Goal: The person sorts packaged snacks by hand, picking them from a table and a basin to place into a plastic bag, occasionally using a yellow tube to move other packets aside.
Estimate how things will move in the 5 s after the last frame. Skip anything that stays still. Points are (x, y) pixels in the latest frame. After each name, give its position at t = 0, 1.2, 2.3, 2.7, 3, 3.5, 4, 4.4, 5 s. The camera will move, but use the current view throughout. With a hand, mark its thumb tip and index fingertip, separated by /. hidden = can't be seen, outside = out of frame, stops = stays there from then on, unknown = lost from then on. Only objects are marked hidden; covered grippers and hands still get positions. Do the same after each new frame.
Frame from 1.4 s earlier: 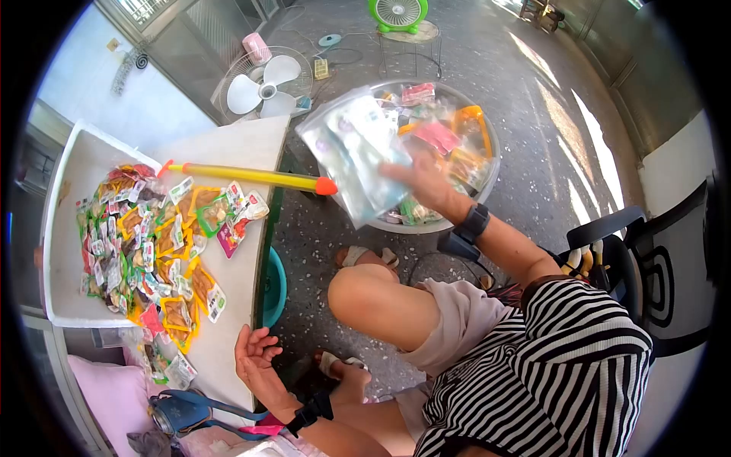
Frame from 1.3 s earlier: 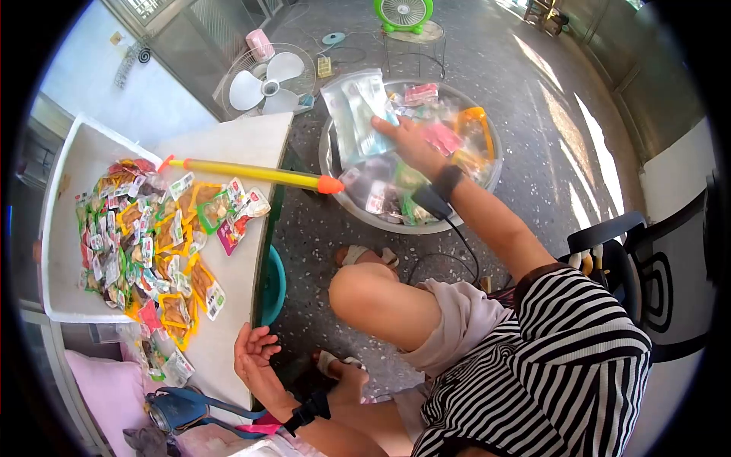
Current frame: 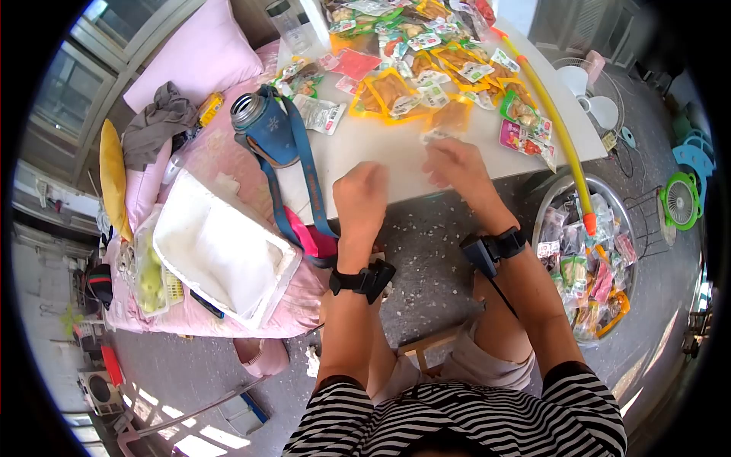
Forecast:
clear plastic bag: hidden (310, 197) (389, 160) (380, 161) (379, 162) (381, 155) (367, 157) (369, 154) (374, 162)
yellow snack packet: (449, 120) (449, 120) (449, 120) (449, 120) (449, 120) (449, 120) (449, 119) (453, 140) (460, 146)
left hand: (381, 169)/(376, 168) (315, 229)/(324, 207) (422, 186)/(407, 187) (406, 178)/(403, 184) (401, 175)/(400, 182) (375, 166)/(373, 173) (386, 177)/(384, 178) (391, 177)/(386, 173) (410, 185)/(403, 184)
right hand: (431, 152)/(426, 152) (426, 154)/(414, 173) (411, 163)/(419, 169) (403, 160)/(408, 168) (412, 162)/(407, 170) (418, 167)/(417, 171) (428, 150)/(433, 145) (466, 159)/(481, 146) (487, 145)/(491, 140)

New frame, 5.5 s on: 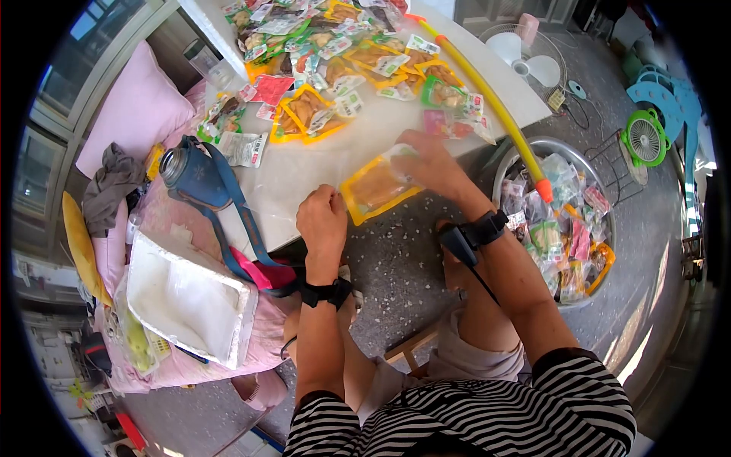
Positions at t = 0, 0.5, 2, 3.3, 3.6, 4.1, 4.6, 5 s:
clear plastic bag: (295, 189) (299, 191) (270, 190) (290, 195) (292, 195) (292, 196) (289, 197) (285, 200)
yellow snack packet: (382, 184) (336, 184) (273, 182) (291, 186) (292, 186) (292, 186) (280, 183) (280, 180)
yellow snack packet: (307, 111) (307, 111) (307, 111) (378, 149) (374, 155) (388, 185) (309, 192) (288, 208)
left hand: (335, 196)/(332, 192) (335, 195)/(337, 178) (310, 205)/(308, 200) (328, 209)/(326, 211) (332, 210)/(329, 213) (333, 206)/(331, 208) (329, 203)/(327, 205) (326, 208)/(323, 209)
right hand: (398, 160)/(394, 148) (359, 180)/(351, 171) (339, 141)/(336, 138) (399, 140)/(396, 137) (399, 155)/(394, 145) (403, 170)/(398, 162) (330, 187)/(322, 193) (329, 198)/(327, 204)

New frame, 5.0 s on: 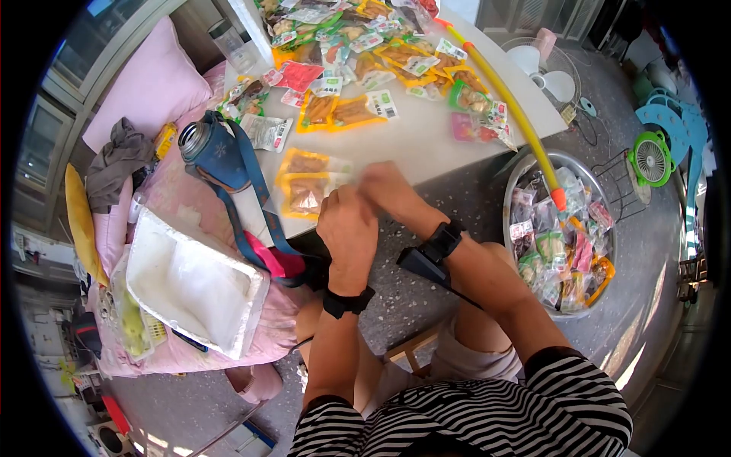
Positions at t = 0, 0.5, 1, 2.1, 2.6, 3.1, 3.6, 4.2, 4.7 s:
clear plastic bag: (314, 185) (302, 190) (302, 190) (310, 193) (310, 193) (310, 192) (304, 194) stops
yellow snack packet: (311, 195) (293, 199) (288, 201) (297, 204) (297, 205) (295, 203) (289, 207) (283, 210) (279, 215)
yellow snack packet: (363, 110) (363, 110) (363, 110) (396, 139) (409, 136) (395, 189) (396, 195) (322, 185) (295, 184)
left hand: (356, 196)/(353, 197) (343, 197)/(340, 198) (336, 196)/(335, 199) (345, 199)/(343, 203) stops
right hand: (358, 188)/(356, 193) (342, 193)/(343, 203) (336, 203)/(339, 213) (406, 146)/(422, 123) (425, 137)/(424, 135) (407, 178)/(405, 170) (403, 179)/(400, 175) (353, 184)/(346, 182) (330, 180)/(319, 177)

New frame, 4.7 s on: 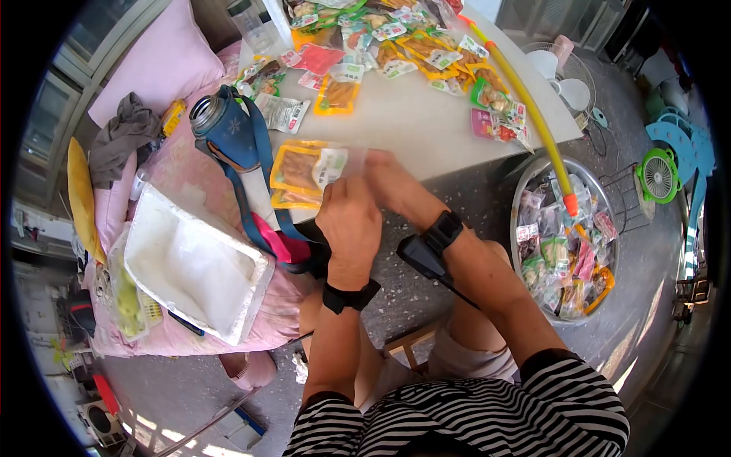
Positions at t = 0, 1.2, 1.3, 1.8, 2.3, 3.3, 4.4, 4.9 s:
clear plastic bag: (318, 175) (338, 171) (340, 170) (510, 129) (569, 195) hidden (559, 199) (559, 199)
yellow snack packet: (311, 167) (366, 168) (368, 166) hidden hidden hidden hidden hidden
yellow tube with orange ends: (532, 105) (532, 105) (532, 105) (532, 105) (532, 105) (532, 105) (613, 250) (555, 279)
left hand: (361, 185)/(360, 186) (393, 196)/(390, 188) (396, 196)/(393, 188) (396, 179)/(389, 175) (414, 181)/(407, 179) (399, 181)/(397, 185) (407, 183)/(403, 185) (409, 184)/(405, 186)
right hand: (349, 165)/(337, 161) (375, 168)/(378, 187) (377, 168)/(378, 182) (552, 124)/(538, 137) (568, 226)/(568, 225) (460, 146)/(438, 147) (591, 327)/(580, 335) (557, 347)/(550, 359)

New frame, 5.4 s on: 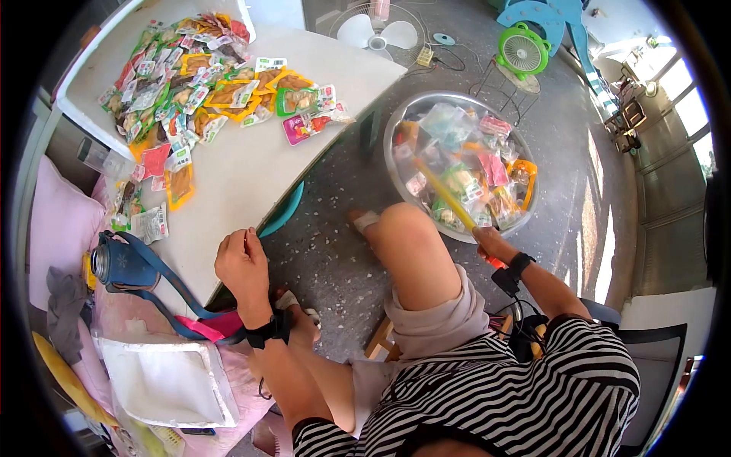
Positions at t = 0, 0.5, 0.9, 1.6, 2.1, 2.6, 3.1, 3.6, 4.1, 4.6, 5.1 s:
yellow tube with orange ends: (445, 197) (445, 109) (340, 66) (324, 53) (333, 62) stops
clear plastic bag: hidden hidden hidden hidden hidden (155, 344) (227, 257) (216, 233) (206, 220) (203, 231) (192, 236)
left hand: (249, 231)/(247, 235) (244, 233)/(242, 238) (236, 235)/(235, 243) (216, 252)/(213, 256) (204, 364)/(182, 376) (203, 361)/(187, 341) (239, 279)/(254, 250) (218, 220)/(211, 229) (221, 227)/(225, 235) (224, 232)/(221, 235) (212, 235)/(208, 235)
right hand: (476, 230)/(479, 246) (482, 201)/(485, 202) (388, 100)/(390, 84) (368, 85)/(367, 67) (287, 130)/(280, 103) (203, 263)/(217, 283) (231, 214)/(232, 218) (232, 227)/(239, 232) (238, 250)/(237, 239) unknown

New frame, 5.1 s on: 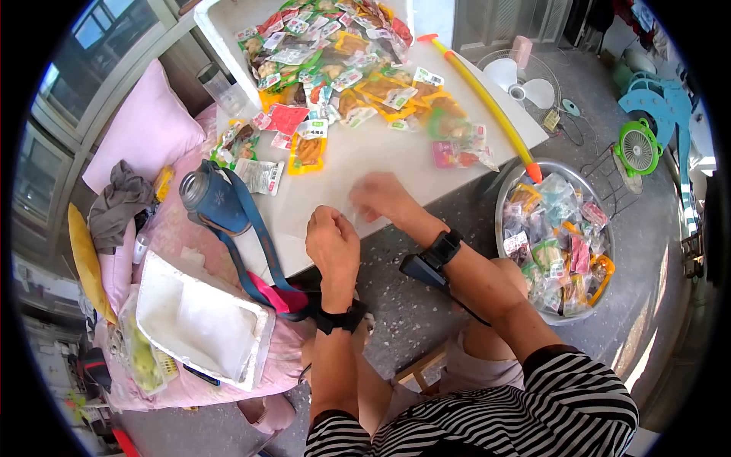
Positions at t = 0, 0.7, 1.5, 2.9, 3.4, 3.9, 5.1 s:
clear plastic bag: (314, 211) (300, 222) (311, 212) (324, 208) (328, 203) (328, 205) (326, 198)
yellow snack packet: (308, 147) (308, 147) (371, 176) (362, 201) (341, 198) (345, 205) (321, 199)
left hand: (335, 219)/(332, 217) (332, 237)/(330, 241) (331, 229)/(326, 232) (351, 219)/(353, 206) (348, 223)/(351, 202) (349, 220)/(350, 197) (350, 220)/(352, 207)
right hand: (351, 193)/(355, 192) (318, 159)/(322, 168) (378, 184)/(386, 158) (385, 196)/(378, 189) (380, 192)/(378, 182) (374, 208)/(369, 208) (369, 214)/(358, 211)

